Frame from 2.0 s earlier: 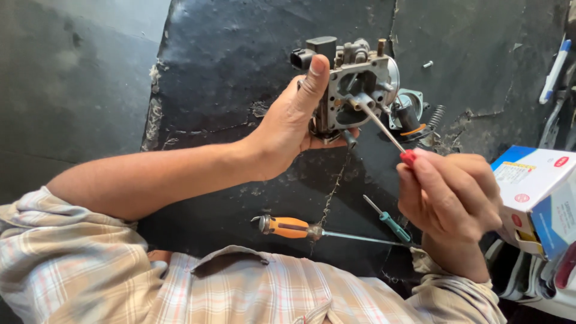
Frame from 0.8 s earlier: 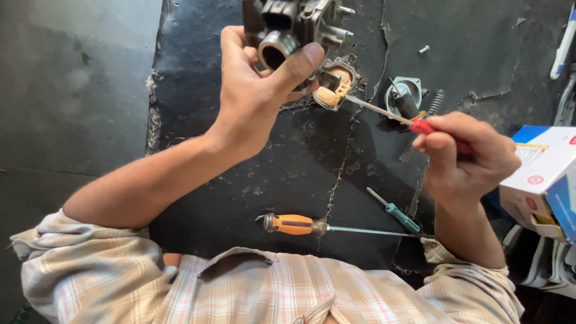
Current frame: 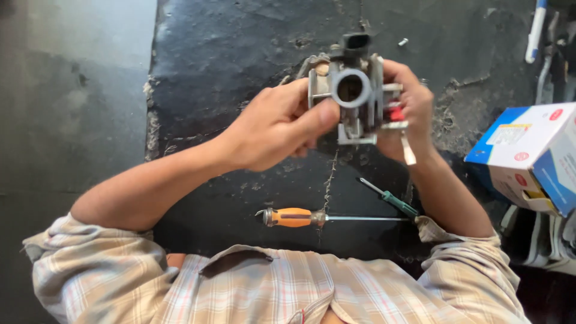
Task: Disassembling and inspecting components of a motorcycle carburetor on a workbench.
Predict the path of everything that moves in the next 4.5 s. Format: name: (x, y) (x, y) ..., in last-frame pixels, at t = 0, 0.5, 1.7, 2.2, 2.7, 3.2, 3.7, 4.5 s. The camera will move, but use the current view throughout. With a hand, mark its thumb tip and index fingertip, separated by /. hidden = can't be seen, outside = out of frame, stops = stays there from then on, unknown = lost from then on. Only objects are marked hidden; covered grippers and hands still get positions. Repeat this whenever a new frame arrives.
silver carburetor body: (353, 95) (341, 122) (246, 185) (246, 186) (246, 188) (247, 192) (249, 194) (250, 197)
red-handled screwdriver: (396, 113) (377, 145) (349, 176) (348, 176) (350, 178) (351, 177) (352, 179) (351, 183)
idle screw with spring: hidden (351, 155) (276, 180) (283, 182) (285, 184) (287, 186) (288, 189) (288, 191)
left hand: (330, 107)/(325, 123) (343, 175)/(330, 60) (239, 199)/(246, 171) (241, 200)/(245, 172) (242, 202)/(244, 173) (244, 206)/(242, 177) (245, 209)/(244, 180) (243, 208)/(246, 190)
right hand: (348, 110)/(366, 71) (332, 165)/(337, 114) (356, 169)/(358, 165) (357, 169)/(359, 166) (356, 171)/(360, 166) (356, 179)/(363, 165) (351, 176)/(363, 172) (352, 176)/(355, 173)

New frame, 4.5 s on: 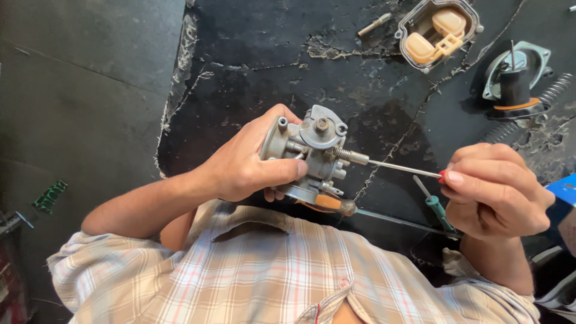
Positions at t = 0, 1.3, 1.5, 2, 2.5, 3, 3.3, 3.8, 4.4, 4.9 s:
silver carburetor body: (308, 153) (292, 171) (294, 171) (298, 164) (302, 165) (301, 169) stops
red-handled screwdriver: (439, 176) (402, 153) (403, 152) (399, 147) (402, 142) (403, 144) (405, 145) (405, 150) (401, 147) (402, 145)
idle screw with spring: (352, 157) (333, 145) (334, 145) (334, 139) (337, 138) (337, 142) (339, 145) (339, 151) (332, 141) (329, 144)
left hand: (300, 167)/(302, 140) (287, 159)/(301, 187) (287, 160)/(301, 188) (287, 165)/(273, 186) (295, 181)/(275, 181) (296, 189)/(279, 180) (297, 193)/(278, 181) (295, 201)/(282, 181) (298, 197)/(266, 178) (311, 212)/(284, 131)
right hand: (444, 168)/(453, 167) (403, 150)/(407, 144) (401, 149)/(407, 146) (410, 138)/(403, 132) (402, 140)/(406, 142) (418, 136)/(415, 123) (406, 148)/(414, 138) (414, 142)/(412, 132) (404, 148)/(413, 140) (407, 141)/(404, 133)

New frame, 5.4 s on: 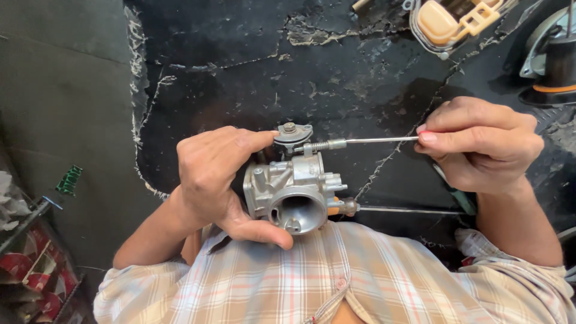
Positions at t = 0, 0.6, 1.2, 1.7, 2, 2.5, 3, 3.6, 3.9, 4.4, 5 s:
red-handled screwdriver: (416, 139) (425, 139) (420, 144) (424, 147) (424, 141) (425, 141) (425, 147) (426, 141) (425, 142) (431, 145) (428, 143)
right hand: (426, 128)/(425, 130) (426, 131)/(434, 133) (425, 139)/(429, 130) (443, 138)/(436, 125) (430, 137)/(439, 133) (433, 136)/(442, 119) (438, 142)/(438, 129) (427, 146)/(444, 135) (436, 135)/(439, 118) (434, 155)/(446, 138) (429, 150)/(437, 133)

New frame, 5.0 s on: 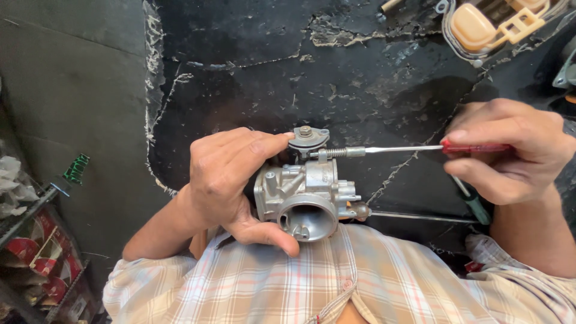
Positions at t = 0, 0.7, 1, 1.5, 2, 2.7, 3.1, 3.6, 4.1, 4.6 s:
right hand: (445, 155)/(455, 138) (445, 159)/(470, 141) (463, 143)/(469, 116) (449, 160)/(488, 122) (457, 143)/(486, 118) (459, 138)/(473, 113) (451, 152)/(473, 132) (450, 140)/(467, 115) (462, 143)/(465, 118) (447, 154)/(482, 123)

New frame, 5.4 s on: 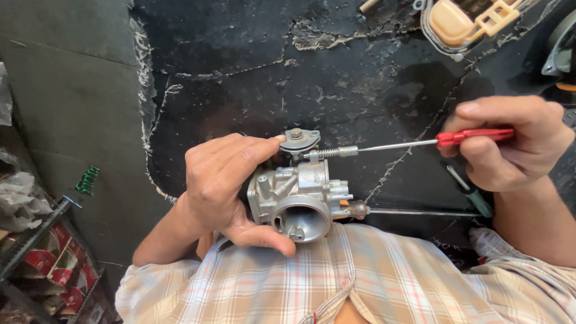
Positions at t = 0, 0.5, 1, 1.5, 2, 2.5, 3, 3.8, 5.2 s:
right hand: (456, 145)/(470, 106) (442, 143)/(480, 108) (451, 138)/(468, 103) (430, 148)/(472, 108) (440, 144)/(488, 102) (446, 140)/(464, 105) (436, 164)/(464, 104) (455, 140)/(467, 109) (458, 137)/(466, 105)

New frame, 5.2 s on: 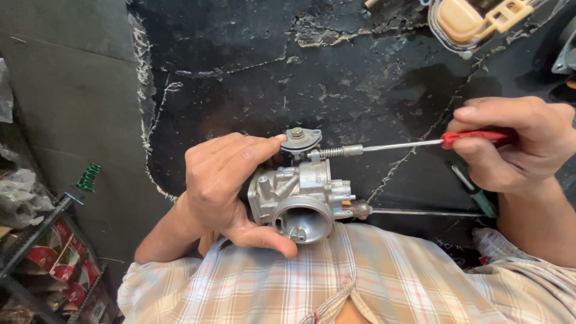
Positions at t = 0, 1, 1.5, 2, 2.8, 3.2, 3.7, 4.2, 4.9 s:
red-handled screwdriver: (445, 141) (443, 137) (444, 138) (443, 138) (432, 135) (396, 151) (491, 150) stops
right hand: (462, 136)/(471, 103) (440, 144)/(474, 105) (441, 141)/(473, 100) (448, 137)/(465, 104) (433, 135)/(442, 126) (388, 151)/(396, 152) (359, 156)/(364, 149) (358, 156)/(367, 150) (358, 159)/(371, 150)

